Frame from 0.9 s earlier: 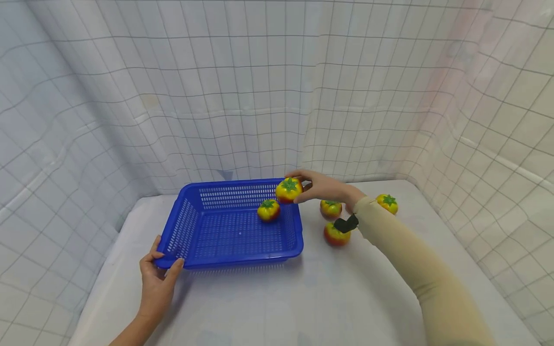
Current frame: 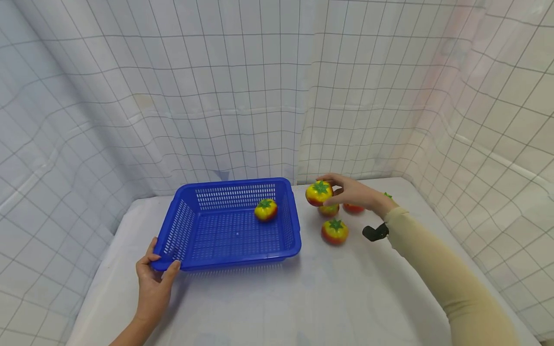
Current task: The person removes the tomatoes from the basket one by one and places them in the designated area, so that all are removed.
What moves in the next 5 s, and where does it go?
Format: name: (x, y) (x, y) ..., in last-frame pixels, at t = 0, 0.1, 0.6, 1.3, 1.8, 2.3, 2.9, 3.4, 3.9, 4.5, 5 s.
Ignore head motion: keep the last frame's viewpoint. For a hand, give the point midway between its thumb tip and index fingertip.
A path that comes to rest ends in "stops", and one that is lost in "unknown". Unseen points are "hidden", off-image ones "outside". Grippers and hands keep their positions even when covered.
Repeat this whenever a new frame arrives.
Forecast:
yellow-red toy tomato: (319, 193) (322, 194) (333, 195) (345, 198) (352, 204) (359, 208) (364, 219) (365, 224) (364, 226) stops
right hand: (312, 192) (315, 193) (325, 194) (338, 198) (345, 203) (352, 208) (357, 217) (358, 223) (358, 225) stops

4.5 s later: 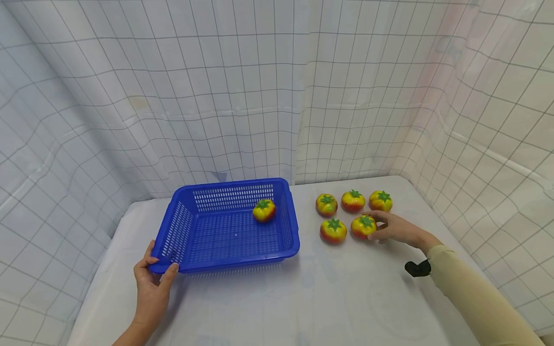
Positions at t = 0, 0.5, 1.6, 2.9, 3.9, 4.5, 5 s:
right hand: (357, 226) (356, 227) (356, 227) (358, 226) (354, 204) (308, 192) (283, 192)

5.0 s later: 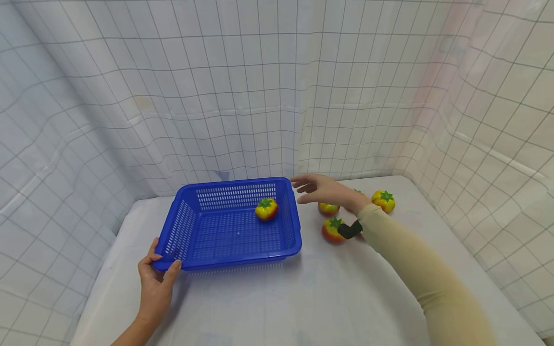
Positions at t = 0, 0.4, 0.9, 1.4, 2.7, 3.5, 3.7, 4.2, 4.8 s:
yellow-red toy tomato: (267, 210) (267, 210) (267, 210) (267, 210) (263, 211) (250, 220) stops
right hand: (285, 191) (270, 193) (257, 192) (252, 196) (256, 206) (241, 215) (240, 216) stops

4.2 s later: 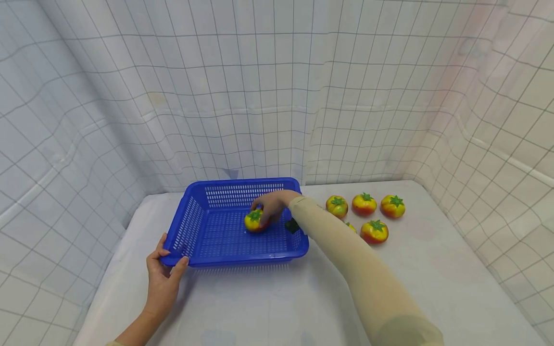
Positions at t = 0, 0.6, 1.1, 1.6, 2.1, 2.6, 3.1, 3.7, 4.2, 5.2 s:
yellow-red toy tomato: (255, 221) (256, 220) (256, 219) (256, 218) (254, 214) (256, 201) (267, 195) (281, 193) (298, 190) (346, 193)
right hand: (247, 218) (248, 219) (249, 218) (250, 218) (248, 214) (249, 201) (261, 195) (275, 193) (292, 189) (341, 192)

